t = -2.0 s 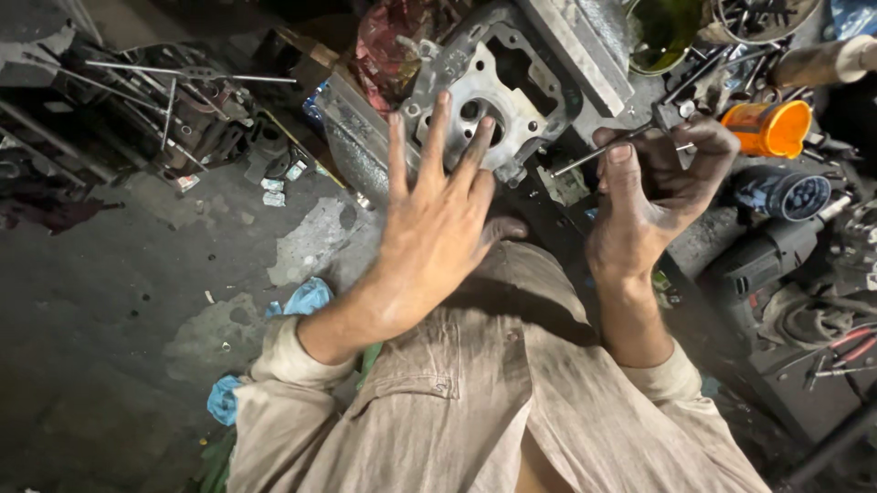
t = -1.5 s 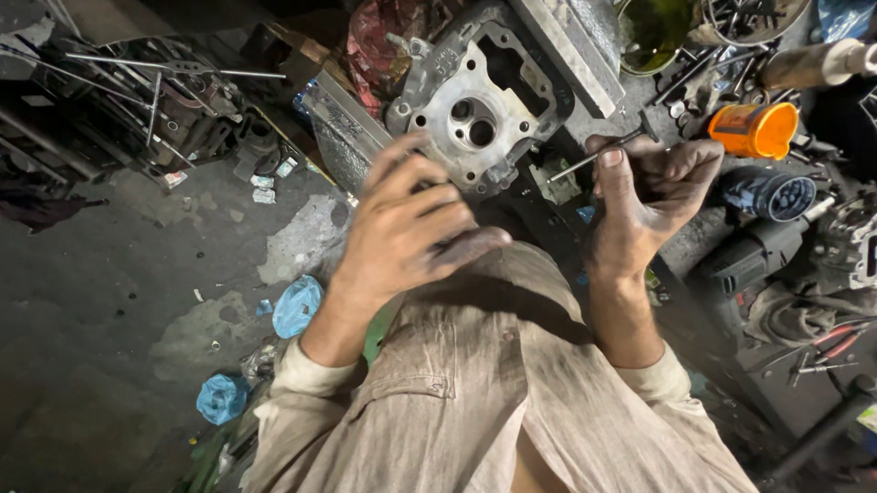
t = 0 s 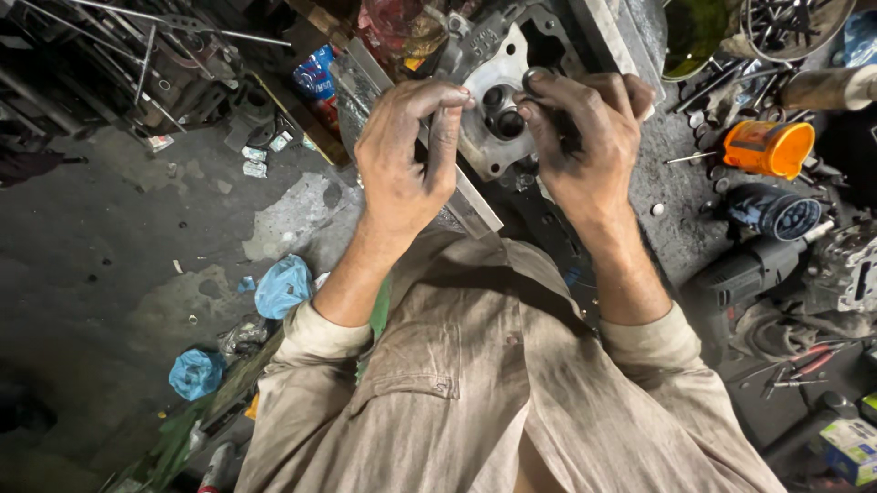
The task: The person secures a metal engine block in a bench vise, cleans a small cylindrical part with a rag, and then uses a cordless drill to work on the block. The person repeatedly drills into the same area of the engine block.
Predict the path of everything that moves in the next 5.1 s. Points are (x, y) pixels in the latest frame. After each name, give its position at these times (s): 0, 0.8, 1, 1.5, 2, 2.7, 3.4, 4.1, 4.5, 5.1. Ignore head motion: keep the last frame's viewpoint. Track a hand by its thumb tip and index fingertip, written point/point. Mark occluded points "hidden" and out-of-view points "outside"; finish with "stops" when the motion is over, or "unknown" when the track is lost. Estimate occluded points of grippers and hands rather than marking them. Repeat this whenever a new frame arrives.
metal engine valve: (537, 82) (500, 113) (498, 112) (494, 113) (510, 121) stops
left hand: (456, 103)/(453, 97) (448, 104)/(451, 96) (451, 105)/(453, 97) (448, 104)/(451, 94) (419, 136)/(372, 100) (510, 106)/(474, 62) (471, 106)/(417, 60) (566, 99)/(504, 45) (446, 88)/(409, 66) (530, 190)/(546, 118)
right hand: (525, 108)/(539, 81) (548, 149)/(508, 112) (548, 154)/(507, 111) (533, 167)/(501, 112) (596, 210)/(593, 175) (623, 198)/(615, 183) (580, 212)/(571, 190) (575, 212)/(567, 192) (579, 207)/(570, 190) (531, 170)/(506, 137)

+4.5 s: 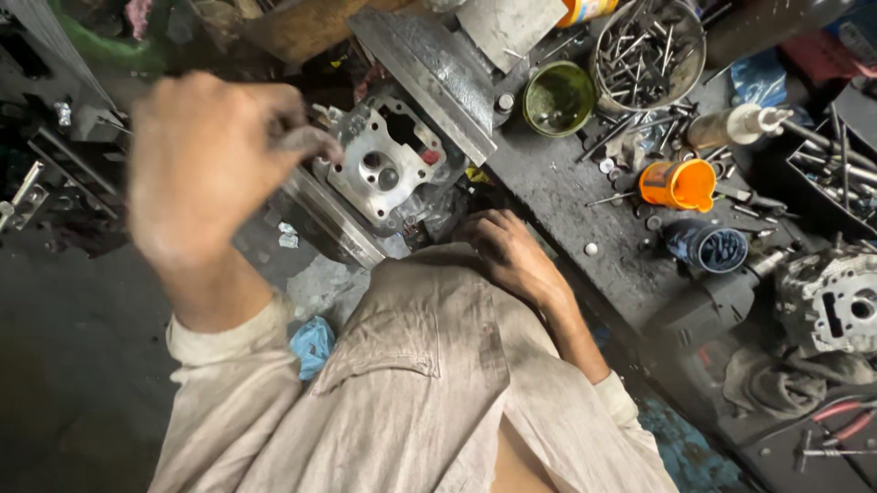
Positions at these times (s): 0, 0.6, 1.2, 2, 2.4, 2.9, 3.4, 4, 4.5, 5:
short dark tube: hidden hidden hidden hidden hidden hidden hidden (722, 120) (489, 176) (450, 198)
left hand: (310, 158)/(286, 147) (406, 231)/(389, 173) (397, 217)/(350, 153) (406, 206)/(386, 151) (414, 218)/(395, 158) (406, 197)/(379, 150) (391, 192)/(368, 151) (384, 188)/(369, 156) (395, 192)/(379, 161) (413, 253)/(399, 179)
right hand: (472, 245)/(462, 231) (439, 218)/(417, 193) (439, 223)/(438, 150) (434, 213)/(445, 157) (431, 215)/(430, 159) (575, 208)/(554, 173) (639, 136)/(642, 129) (751, 136)/(758, 125) (508, 225)/(494, 172) (435, 199)/(423, 185)

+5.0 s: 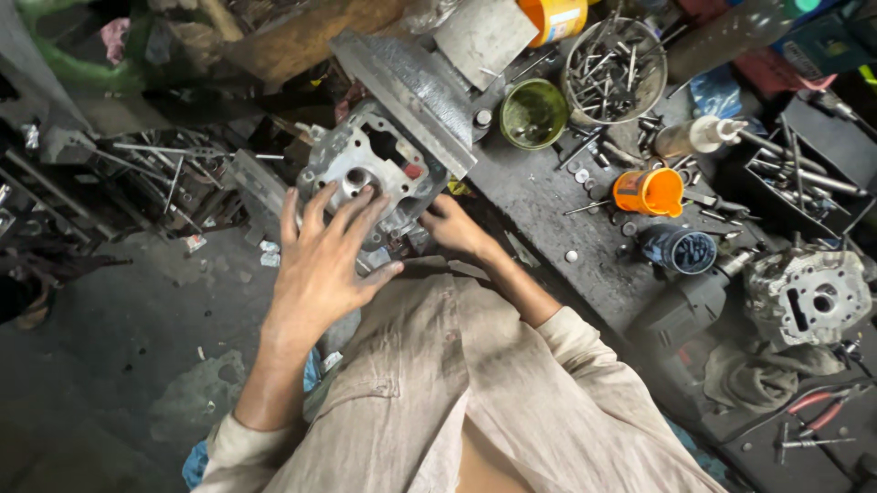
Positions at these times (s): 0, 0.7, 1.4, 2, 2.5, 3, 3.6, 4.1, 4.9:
short dark tube: (433, 211) (431, 217) (418, 230) (422, 226) (425, 224) hidden hidden hidden hidden
left hand: (399, 266)/(384, 194) (393, 241)/(386, 200) (393, 240)/(384, 200) (392, 238)/(383, 190) (367, 187)/(314, 96) (353, 226)/(320, 146) (330, 246)/(314, 153) (334, 244)/(304, 173) (371, 204)/(345, 110)
right hand: (418, 212)/(406, 199) (410, 222)/(401, 214) (404, 225)/(391, 215) (400, 224)/(388, 210) (403, 226)/(394, 216) (396, 244)/(385, 217) (376, 287)/(360, 261) (368, 281)/(352, 261) (400, 222)/(391, 206)

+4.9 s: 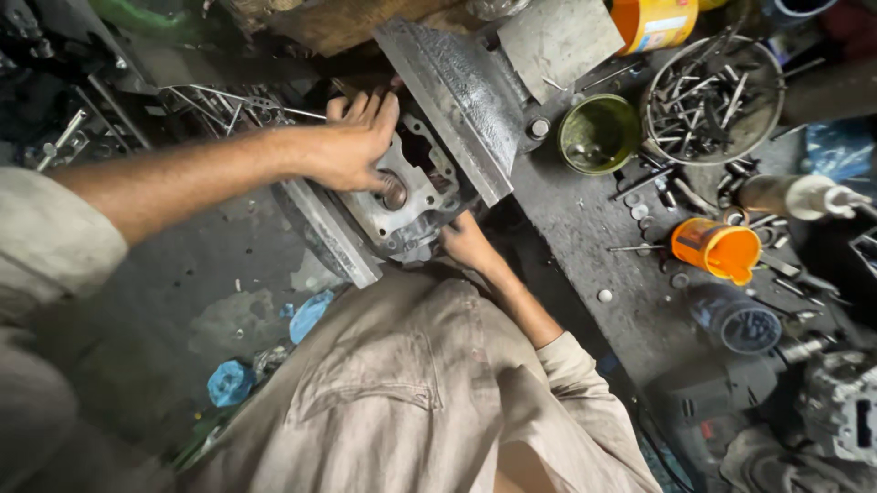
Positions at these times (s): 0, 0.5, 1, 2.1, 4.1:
left hand: (396, 200)/(389, 95) (428, 170)/(400, 79) (405, 329)/(422, 323) (420, 244)/(416, 239) (443, 218)/(434, 219)
right hand: (429, 217)/(423, 199) (445, 209)/(441, 191) (448, 221)/(440, 195) (429, 216)/(435, 188) outside

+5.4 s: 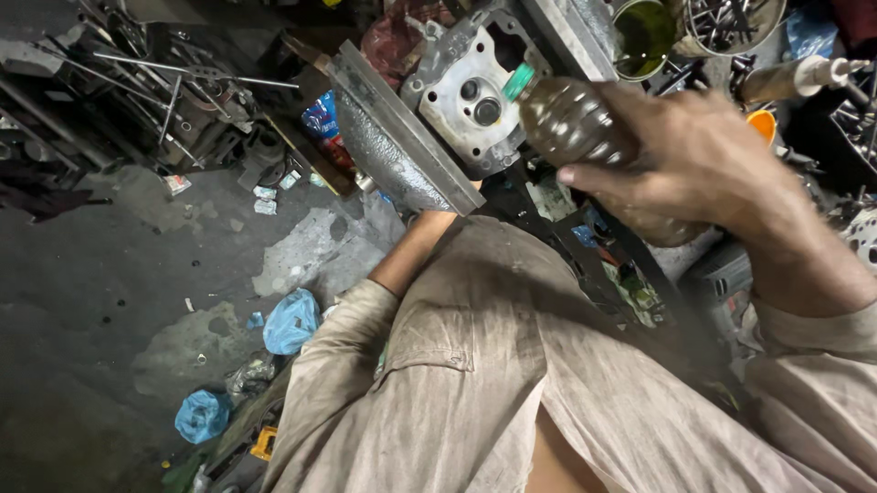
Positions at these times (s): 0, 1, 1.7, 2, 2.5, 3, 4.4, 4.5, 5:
dark grey electric drill: (719, 288) (719, 288) (719, 288) (719, 288) (756, 253) (701, 258) (517, 181) stops
left hand: (486, 184)/(486, 171) (454, 150)/(443, 156) (445, 162)/(431, 164) (450, 152)/(432, 150) (468, 142)/(447, 132) (674, 257)/(659, 237) (535, 151)/(522, 141) stops

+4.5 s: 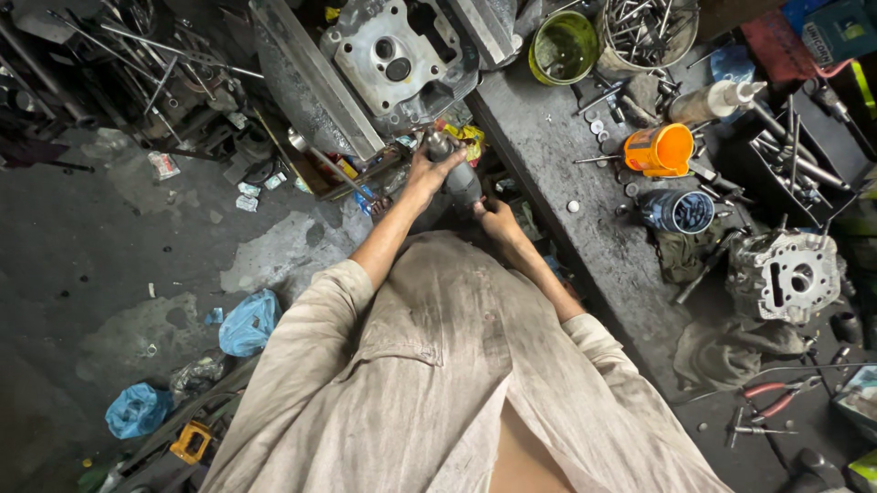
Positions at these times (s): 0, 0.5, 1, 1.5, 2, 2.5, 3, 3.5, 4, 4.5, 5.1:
left hand: (470, 147)/(461, 137) (468, 148)/(459, 141) (467, 152)/(458, 146) (468, 151)/(457, 144) (467, 150)/(458, 143) (465, 143)/(453, 137) (466, 142)/(449, 128) (454, 121)/(452, 125) (455, 119)/(453, 123) (460, 122)/(454, 123) (453, 117)/(450, 124)
right hand: (470, 196)/(469, 195) (471, 198)/(469, 199) (468, 192)/(457, 208) (466, 213)/(470, 198) (464, 213)/(461, 204) (464, 206)/(469, 199) (449, 205)/(477, 196) (459, 204)/(456, 193) (460, 202)/(458, 201) (453, 198)/(449, 195) (449, 202)/(448, 188)

